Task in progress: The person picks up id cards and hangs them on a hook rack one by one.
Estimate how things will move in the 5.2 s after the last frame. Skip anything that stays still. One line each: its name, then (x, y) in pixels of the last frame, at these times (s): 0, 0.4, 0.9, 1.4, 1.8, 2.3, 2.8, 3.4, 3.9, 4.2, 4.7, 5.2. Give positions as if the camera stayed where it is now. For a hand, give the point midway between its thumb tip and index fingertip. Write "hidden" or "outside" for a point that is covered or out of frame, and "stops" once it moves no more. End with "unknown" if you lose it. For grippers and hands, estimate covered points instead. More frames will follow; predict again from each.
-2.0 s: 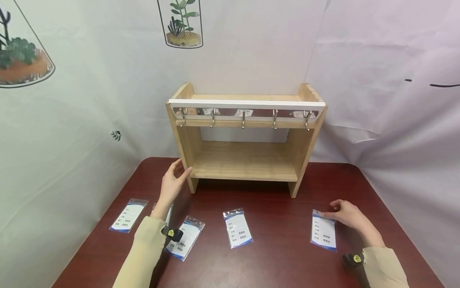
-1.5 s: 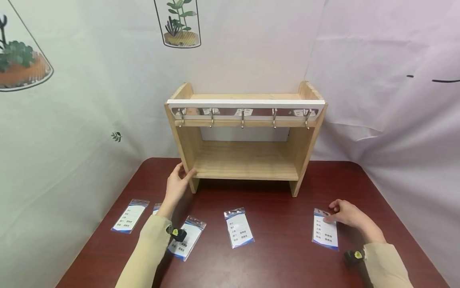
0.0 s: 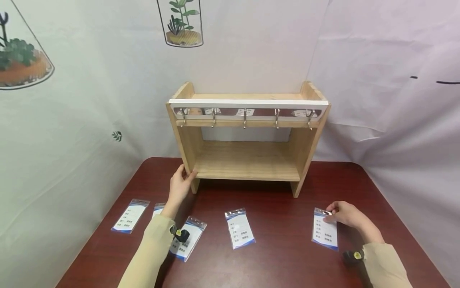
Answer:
white and blue ID card in clear sleeve: (325, 229) (324, 227) (322, 224) (318, 219) (315, 212) (313, 199) (315, 184) (323, 167) (317, 160) (313, 155) (311, 152) (308, 151)
right hand: (327, 219) (325, 217) (323, 211) (320, 206) (318, 198) (319, 186) (323, 172) (335, 151) (329, 144) (324, 138) (316, 131) (313, 128)

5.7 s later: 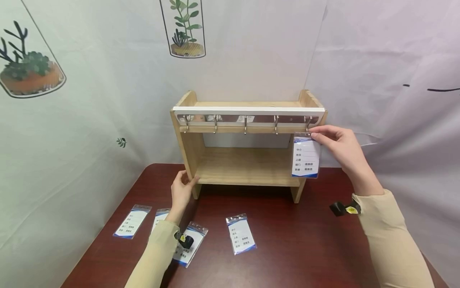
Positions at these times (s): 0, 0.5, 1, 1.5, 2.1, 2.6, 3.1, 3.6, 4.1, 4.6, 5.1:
right hand: (310, 132) (311, 131) (312, 132) (311, 133) (310, 133) (310, 133) (313, 135) (319, 138) (322, 148) (318, 161) (317, 167)

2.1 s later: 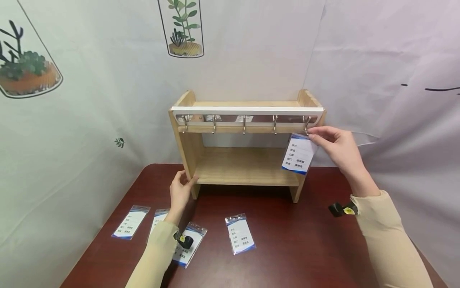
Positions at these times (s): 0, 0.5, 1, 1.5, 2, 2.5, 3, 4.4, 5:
right hand: (309, 133) (309, 133) (312, 135) (317, 138) (320, 148) (317, 161) (316, 167) (288, 174) (275, 179)

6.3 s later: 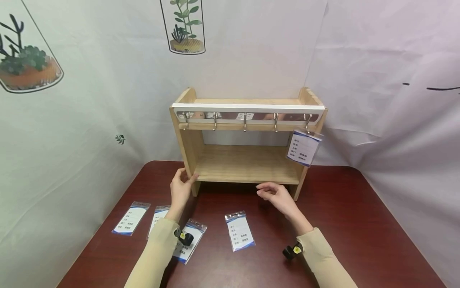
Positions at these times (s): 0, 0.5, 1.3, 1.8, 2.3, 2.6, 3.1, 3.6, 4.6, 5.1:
right hand: (255, 192) (248, 197) (238, 211) (236, 212) (237, 219) (237, 220) (237, 220) (238, 220) (240, 220) (238, 215)

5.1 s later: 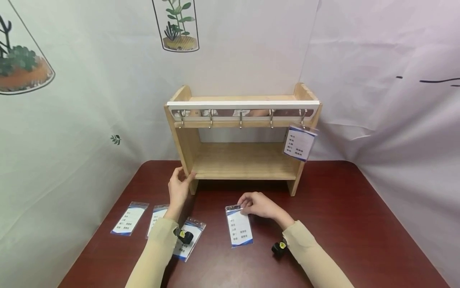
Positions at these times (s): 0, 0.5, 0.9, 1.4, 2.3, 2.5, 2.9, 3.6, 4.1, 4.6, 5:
white and blue ID card in clear sleeve: (239, 226) (242, 221) (244, 212) (250, 196) (260, 172) (264, 164) (270, 155) (270, 148) stops
right hand: (237, 212) (239, 205) (243, 196) (251, 180) (265, 156) (271, 149) (277, 138) (276, 129) (276, 127) stops

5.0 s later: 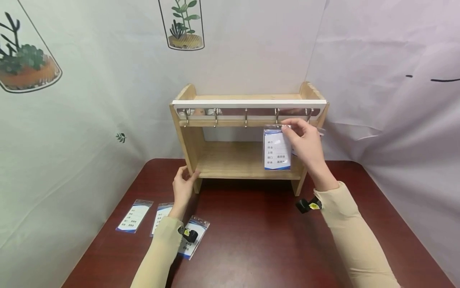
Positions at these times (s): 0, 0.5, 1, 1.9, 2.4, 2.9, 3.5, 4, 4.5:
right hand: (281, 124) (281, 125) (280, 126) (280, 126) (281, 127) (283, 126) (286, 125) (289, 126) (296, 125)

